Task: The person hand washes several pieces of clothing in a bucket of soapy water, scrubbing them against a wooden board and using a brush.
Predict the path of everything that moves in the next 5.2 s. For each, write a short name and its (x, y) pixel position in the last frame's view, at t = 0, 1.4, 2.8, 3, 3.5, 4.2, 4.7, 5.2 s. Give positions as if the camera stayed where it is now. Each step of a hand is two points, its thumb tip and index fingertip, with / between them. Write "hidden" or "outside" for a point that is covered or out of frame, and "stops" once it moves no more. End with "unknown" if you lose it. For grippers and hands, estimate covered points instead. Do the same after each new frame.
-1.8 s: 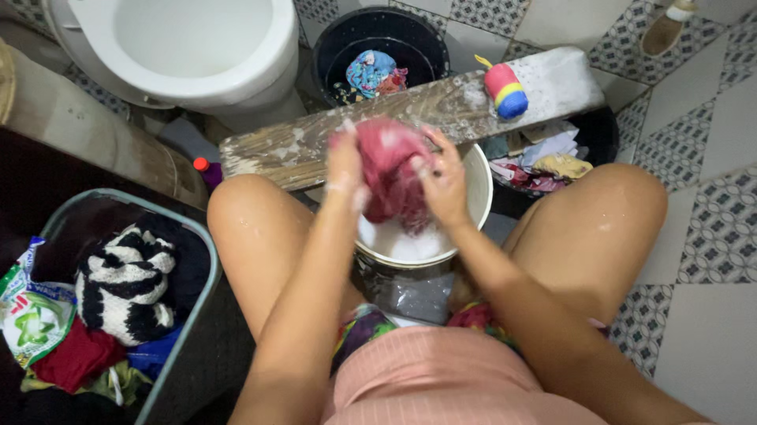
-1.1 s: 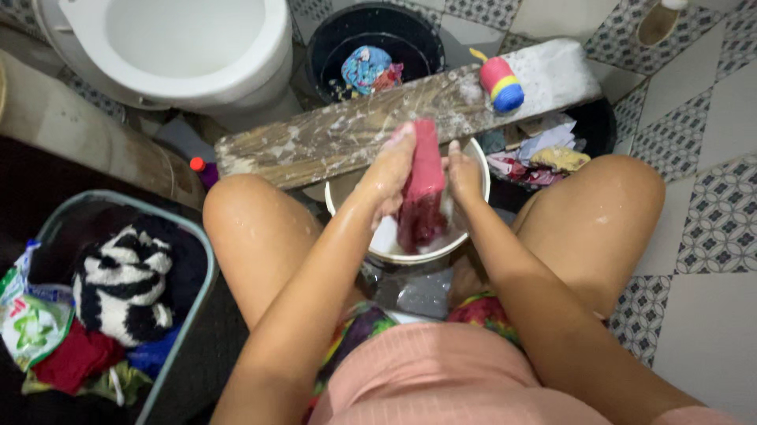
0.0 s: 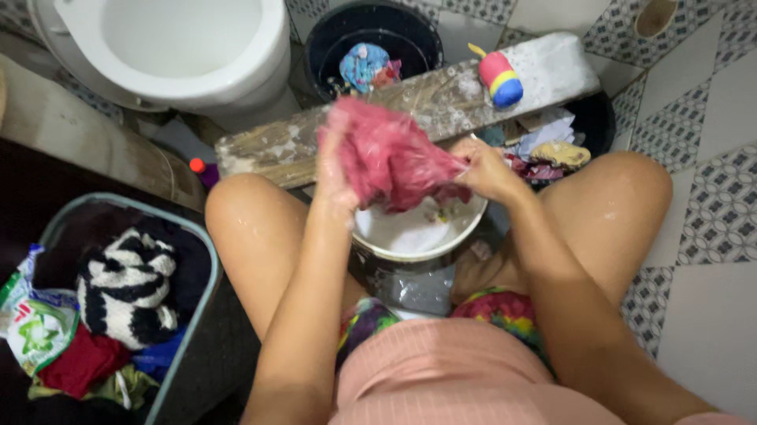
pinkish-red garment: (393, 157) (445, 189) (418, 172) (421, 150) (424, 168) (428, 166) (407, 155) (408, 166)
pink, yellow and blue scrubber: (500, 78) (500, 78) (500, 78) (465, 85) (392, 101) (418, 99) (469, 111) (444, 98)
left hand: (338, 118)/(366, 115) (418, 193)/(411, 183) (370, 128)/(366, 155) (362, 115)/(357, 128) (357, 136)/(352, 146) (365, 122)/(375, 123) (357, 131)/(348, 136) (363, 153)/(356, 149)
right hand: (438, 177)/(433, 159) (447, 145)/(450, 152) (465, 101)/(478, 105) (453, 69)/(476, 36) (400, 114)/(394, 98) (403, 107)/(416, 84) (468, 131)/(479, 102) (430, 103)/(440, 78)

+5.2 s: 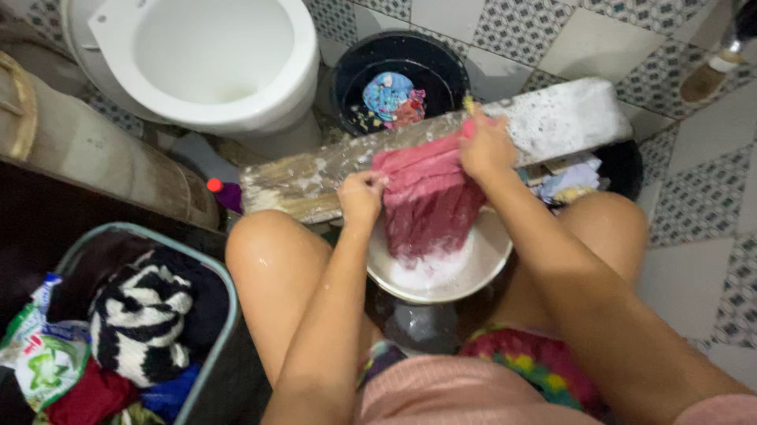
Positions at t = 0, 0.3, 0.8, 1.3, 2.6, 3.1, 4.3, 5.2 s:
pinkish-red garment: (428, 195) (425, 193) (428, 190) (435, 194) (432, 186) (435, 182) (428, 213) (435, 197)
pink, yellow and blue scrubber: (471, 130) (453, 145) (479, 129) (478, 146) (485, 118) (529, 108) (564, 133) (564, 133)
left hand: (383, 178)/(375, 173) (381, 179)/(376, 172) (376, 175)/(371, 172) (404, 184)/(400, 164) (397, 189)/(379, 156) (393, 190)/(379, 154) (396, 152)/(420, 157) (430, 170)/(410, 154)
right hand: (456, 133)/(468, 109) (437, 149)/(437, 128) (468, 135)/(481, 109) (461, 161)/(498, 135) (466, 126)/(473, 117) (509, 124)/(512, 99) (429, 184)/(429, 171) (443, 173)/(441, 161)

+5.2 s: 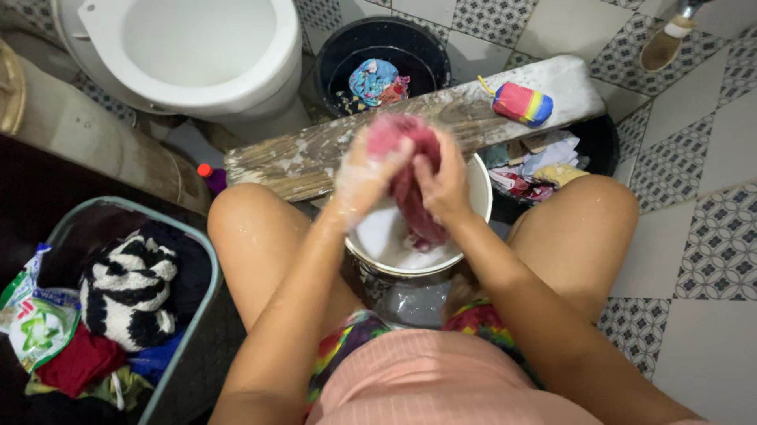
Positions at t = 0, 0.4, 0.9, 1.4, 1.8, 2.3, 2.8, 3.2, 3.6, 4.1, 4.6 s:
pinkish-red garment: (409, 175) (390, 178) (407, 172) (388, 183) (379, 189) (420, 165) (430, 155) (435, 155) (441, 150) (418, 156) (412, 150)
pink, yellow and blue scrubber: (522, 104) (522, 104) (522, 104) (522, 104) (522, 104) (418, 122) (328, 138) (364, 133) (396, 135) (483, 157) (492, 59)
left hand: (404, 149)/(388, 136) (404, 163)/(409, 167) (347, 129)/(390, 129) (357, 127)/(381, 134) (405, 158)/(417, 162) (332, 136)/(324, 146) (316, 155)/(321, 169) (324, 156)/(328, 163) (323, 153)/(325, 167) (366, 178)/(353, 185) (330, 136)/(322, 143)
right hand: (413, 149)/(413, 139) (407, 147)/(410, 157) (489, 119)/(477, 140) (401, 178)/(401, 166) (413, 148)/(415, 149) (505, 78)/(523, 76) (341, 155)/(341, 148) (378, 141)/(381, 132) (427, 133)/(434, 124) (475, 162)/(484, 159) (471, 76)/(494, 54)

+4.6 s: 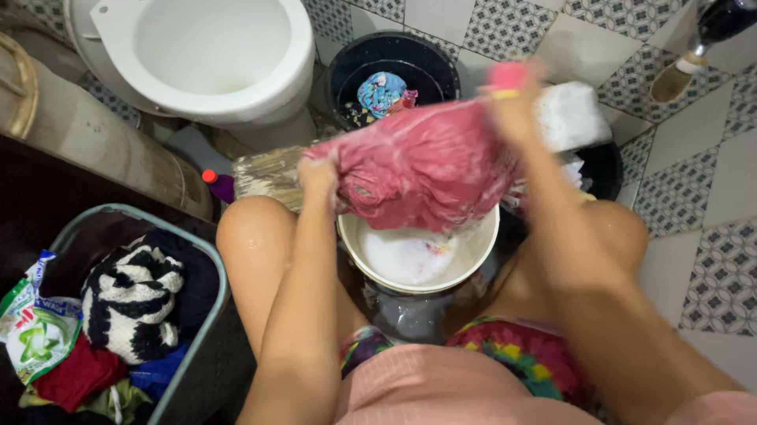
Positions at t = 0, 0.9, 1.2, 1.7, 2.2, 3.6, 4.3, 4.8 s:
pinkish-red garment: (420, 165) (417, 166) (439, 159) (423, 171) (453, 168) (466, 173) (436, 179) (435, 176)
pink, yellow and blue scrubber: (506, 83) (503, 115) (405, 171) (542, 154) (646, 113) (345, 159) (494, 145) (632, 152)
left hand: (338, 149)/(330, 155) (333, 165)/(321, 166) (335, 167)/(325, 171) (318, 148)/(337, 164) (320, 172)/(327, 184) (323, 178)/(340, 176) (315, 183)/(331, 182) (310, 156)/(334, 155)
right hand: (481, 95)/(504, 74) (479, 126)/(489, 114) (414, 188)/(422, 164) (542, 151)/(536, 148) (644, 114)/(644, 102) (342, 175)/(337, 148) (474, 160)/(471, 149) (615, 152)/(616, 148)

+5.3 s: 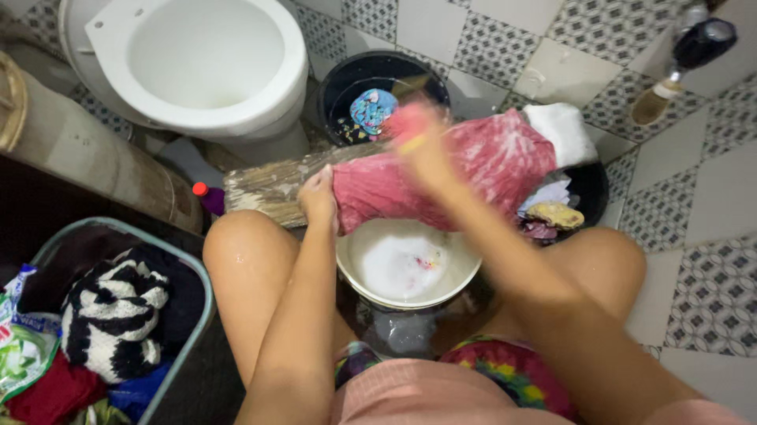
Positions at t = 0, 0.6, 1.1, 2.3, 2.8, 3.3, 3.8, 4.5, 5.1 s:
pinkish-red garment: (455, 171) (455, 173) (450, 174) (441, 164) (426, 175) (420, 187) (419, 188) (440, 190) (434, 192)
pink, yellow and blue scrubber: (410, 128) (344, 183) (349, 178) (422, 176) (582, 152) (523, 90) (502, 121) (364, 192) (545, 186)
left hand: (331, 166)/(334, 166) (322, 174)/(322, 178) (318, 177)/(329, 176) (335, 185)/(317, 172) (319, 155)/(331, 157) (315, 165)/(295, 153) (313, 178)/(301, 170) (314, 181)/(302, 170) (344, 184)/(338, 197)
right hand: (412, 140)/(409, 128) (376, 176)/(368, 163) (346, 184)/(343, 167) (433, 182)/(439, 169) (566, 152)/(579, 147) (497, 84)/(508, 73) (463, 129)/(469, 130) (377, 182)/(383, 185) (524, 183)/(524, 183)

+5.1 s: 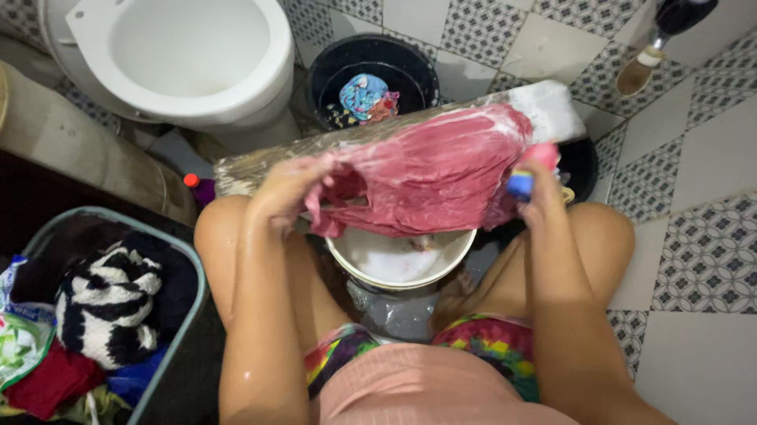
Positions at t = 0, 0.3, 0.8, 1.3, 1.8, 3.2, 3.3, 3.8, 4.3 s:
pinkish-red garment: (423, 175) (419, 160) (426, 151) (406, 157) (426, 151) (411, 149) (401, 157) (410, 160) (415, 159)
pink, yellow and blue scrubber: (533, 169) (512, 164) (387, 93) (417, 104) (385, 138) (554, 82) (476, 81) (462, 104) (466, 115)
left hand: (332, 166)/(327, 180) (329, 166)/(315, 128) (300, 164)/(296, 156) (303, 163)/(298, 162) (305, 165)/(301, 165) (308, 141)/(308, 135) (310, 147)/(309, 146) (309, 165)/(313, 167) (308, 168)/(312, 169)
right hand: (512, 166)/(513, 167) (497, 163)/(511, 155) (382, 104)/(382, 97) (392, 111)/(394, 111) (388, 133)/(392, 140) (532, 80)/(552, 67) (455, 90)/(469, 75) (433, 107)/(438, 116) (451, 126)/(459, 119)

